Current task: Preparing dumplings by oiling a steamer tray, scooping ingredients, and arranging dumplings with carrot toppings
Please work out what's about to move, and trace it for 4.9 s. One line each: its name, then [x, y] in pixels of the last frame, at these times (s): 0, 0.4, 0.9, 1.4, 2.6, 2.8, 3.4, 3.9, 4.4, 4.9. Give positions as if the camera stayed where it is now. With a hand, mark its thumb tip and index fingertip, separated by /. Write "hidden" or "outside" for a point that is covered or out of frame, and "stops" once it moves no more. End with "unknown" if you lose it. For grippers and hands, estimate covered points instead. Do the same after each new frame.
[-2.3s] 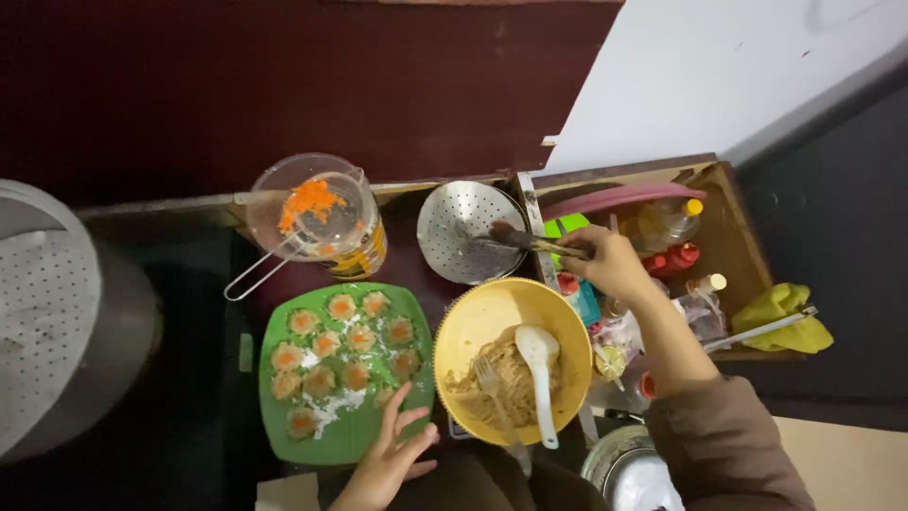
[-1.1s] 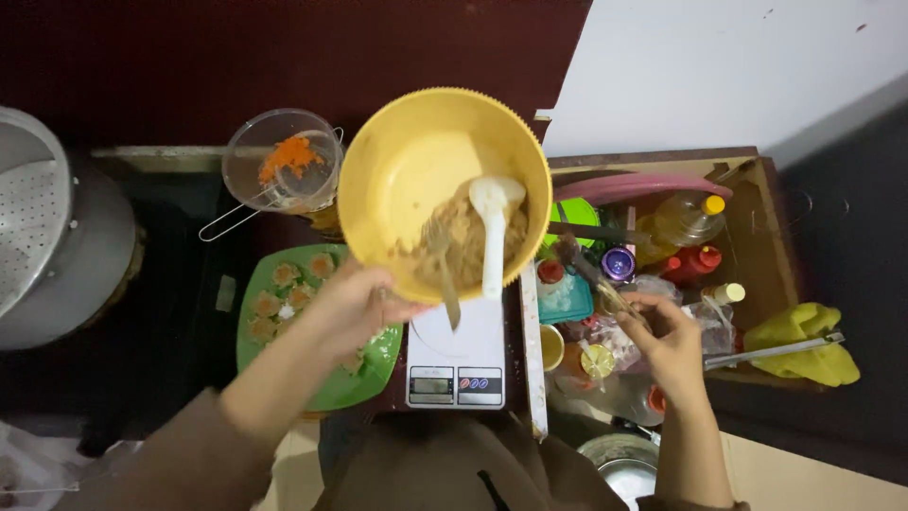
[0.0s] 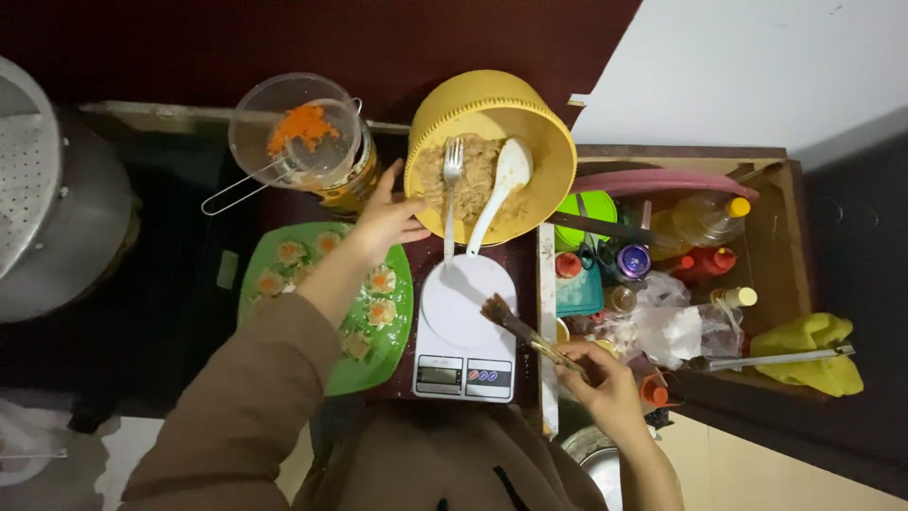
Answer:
basting brush: [532, 338] [471, 332] [433, 313] [420, 260] [377, 242] [377, 242] [377, 242] hidden hidden hidden
carrot-topped dumpling: [328, 243] [328, 243] [328, 243] [328, 243] [328, 243] [342, 243] [342, 242] [331, 237] [150, 265] outside
left hand: [432, 201]/[398, 162] [408, 199]/[380, 159] [379, 208]/[347, 137] [268, 373]/[253, 314] [135, 434]/[154, 415] [148, 435]/[164, 404] [162, 449]/[166, 422] [103, 442]/[106, 409] [26, 406]/[50, 379] outside
right hand: [559, 369]/[556, 353] [504, 365]/[501, 350] [460, 349]/[457, 333] [429, 284]/[435, 285] [340, 273]/[338, 240] [351, 267]/[341, 237] [350, 257]/[331, 245] [323, 245]/[325, 233] [167, 307]/[154, 250] outside

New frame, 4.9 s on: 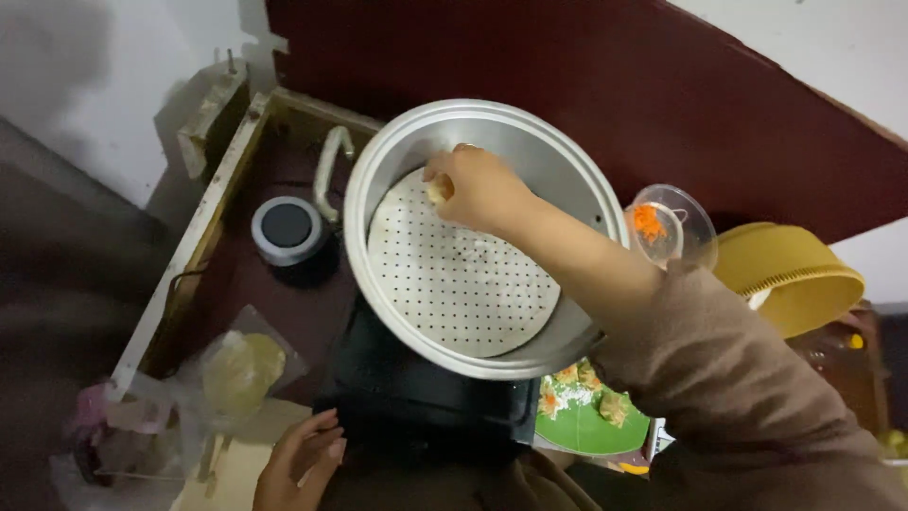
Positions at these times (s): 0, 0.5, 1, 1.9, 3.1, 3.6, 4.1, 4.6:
carrot-topped dumpling: [574, 320] [575, 323] [577, 326] hidden [702, 362] [404, 227] stops
left hand: [337, 448]/[333, 414] [308, 447]/[307, 410] [323, 412]/[319, 389] [312, 419]/[309, 385] [310, 431]/[308, 400] [303, 445]/[306, 422] [276, 448]/[269, 430] [266, 433]/[265, 401]
right hand: [454, 204]/[426, 181] [578, 206]/[573, 163] [562, 329]/[565, 299] [541, 313]/[544, 291] [701, 391]/[699, 344] [407, 255]/[388, 232] [583, 216]/[569, 169] [609, 323]/[621, 300]

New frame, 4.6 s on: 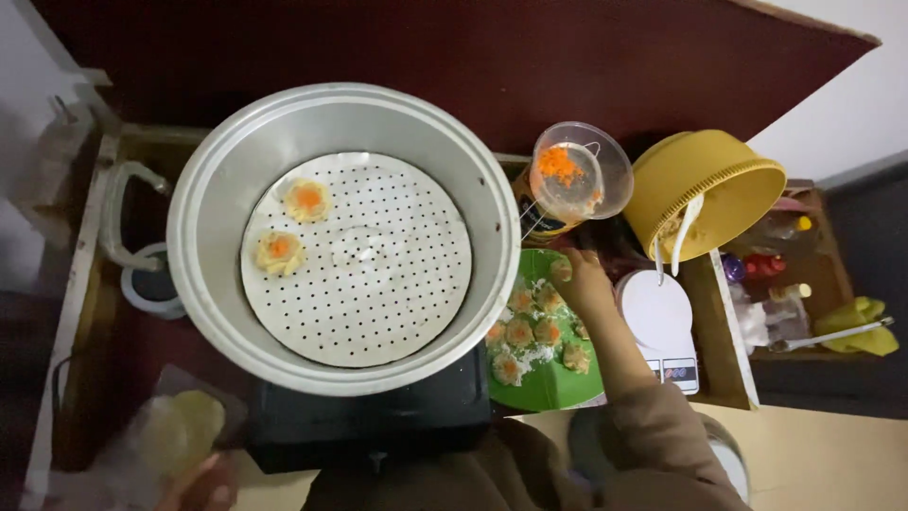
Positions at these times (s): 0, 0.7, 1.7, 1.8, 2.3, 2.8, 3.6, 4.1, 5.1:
carrot-topped dumpling: [562, 270] [590, 280] [298, 310] stops
carrot-topped dumpling: [521, 299] [521, 299] hidden hidden [521, 303] [515, 300] [372, 322] [363, 332] [363, 332]
left hand: [227, 490]/[220, 458] [228, 476]/[226, 458] outside/[206, 498] outside/[204, 491] [212, 490]/[204, 467] [223, 482]/[217, 461] [209, 502]/[202, 481] outside/[165, 491] [189, 505]/[179, 474]
right hand: [555, 278]/[562, 251] [603, 280]/[593, 263] [286, 304]/[265, 272] [347, 255]/[318, 208] [519, 315]/[512, 286] [517, 300]/[519, 301] [368, 362]/[350, 343] [547, 239]/[552, 226] [475, 314]/[473, 289]

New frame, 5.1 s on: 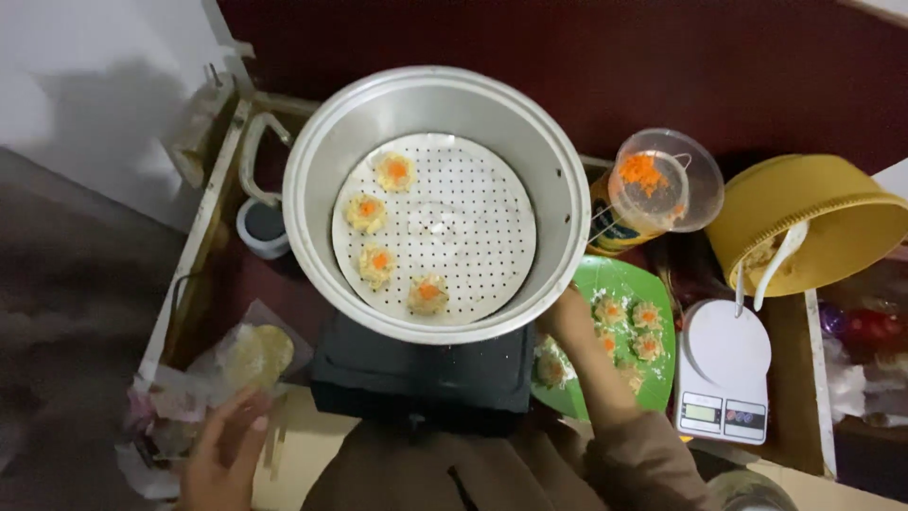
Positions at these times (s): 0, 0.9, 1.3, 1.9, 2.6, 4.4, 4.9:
carrot-topped dumpling: hidden [476, 271] [471, 274] [488, 285] stops
carrot-topped dumpling: [610, 309] [610, 309] [610, 309] [610, 309] [601, 313] [499, 234] [513, 251]
right hand: [532, 309]/[534, 286] [476, 298]/[458, 275] [485, 291]/[473, 288] [650, 306]/[648, 298] [605, 312]/[607, 306] [509, 243]/[501, 245] [558, 239]/[513, 215]

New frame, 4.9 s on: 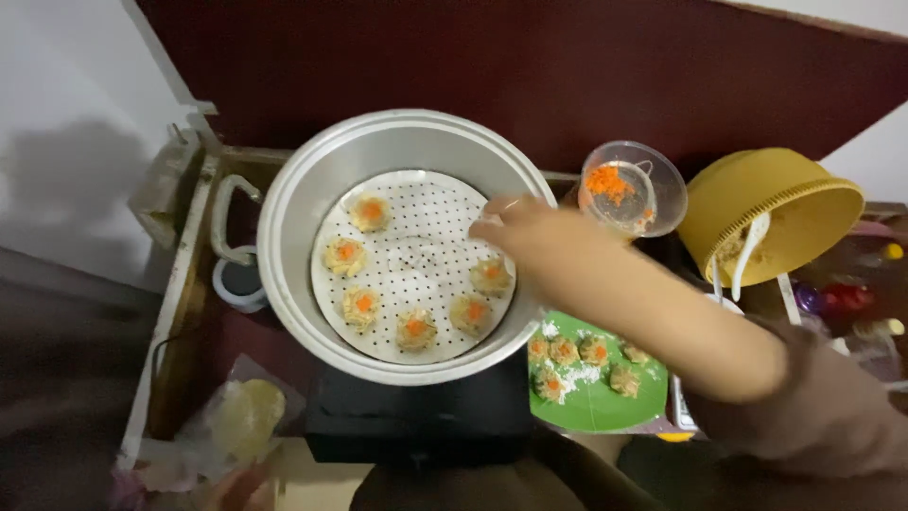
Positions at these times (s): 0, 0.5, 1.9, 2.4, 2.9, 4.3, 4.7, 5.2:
carrot-topped dumpling: hidden [634, 320] [462, 222] [473, 221] stops
carrot-topped dumpling: [634, 352] [634, 352] [634, 352] [634, 352] [634, 352] [630, 346] [670, 334] [438, 203]
right hand: [532, 262]/[486, 244] [625, 326]/[627, 299] [463, 245]/[449, 234] [477, 235]/[461, 210] [485, 275]/[481, 271] [633, 362]/[629, 340] [672, 338]/[666, 321] [438, 226]/[425, 208]

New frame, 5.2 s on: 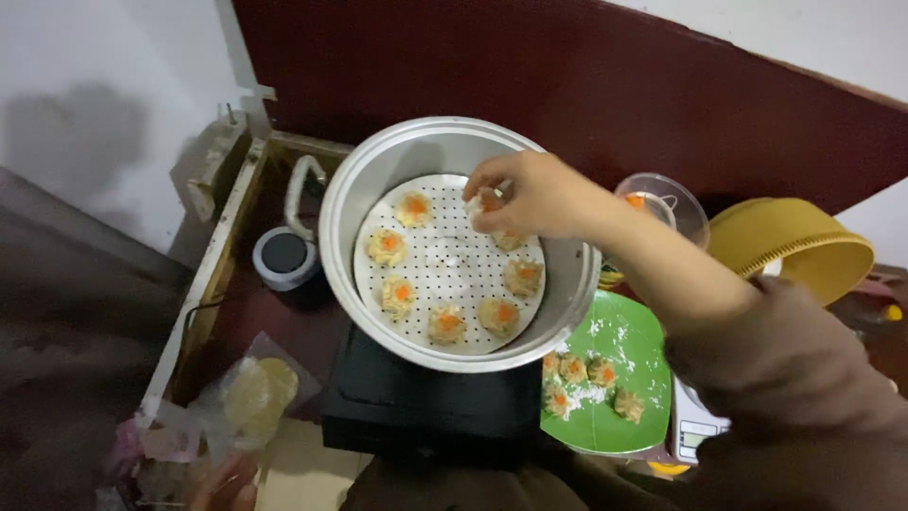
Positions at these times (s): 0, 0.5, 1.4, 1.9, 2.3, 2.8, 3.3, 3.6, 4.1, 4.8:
carrot-topped dumpling: [485, 204] [463, 195] stops
left hand: [246, 482]/[238, 459] [239, 506]/[229, 481] [230, 479]/[218, 461] [262, 455]/[250, 425] [264, 462]/[255, 434] [261, 460]/[252, 434] [260, 459]/[251, 430] [267, 450]/[257, 426] [268, 446]/[258, 423] [273, 450]/[265, 422]
right hand: [483, 227]/[471, 208] [462, 214]/[458, 193] [670, 318]/[667, 303] [597, 385]/[588, 362] [598, 376]/[590, 370] [592, 374]/[590, 367] [597, 372]/[601, 373] [594, 376]/[592, 377] [601, 378]/[599, 370] [599, 369]/[594, 373]

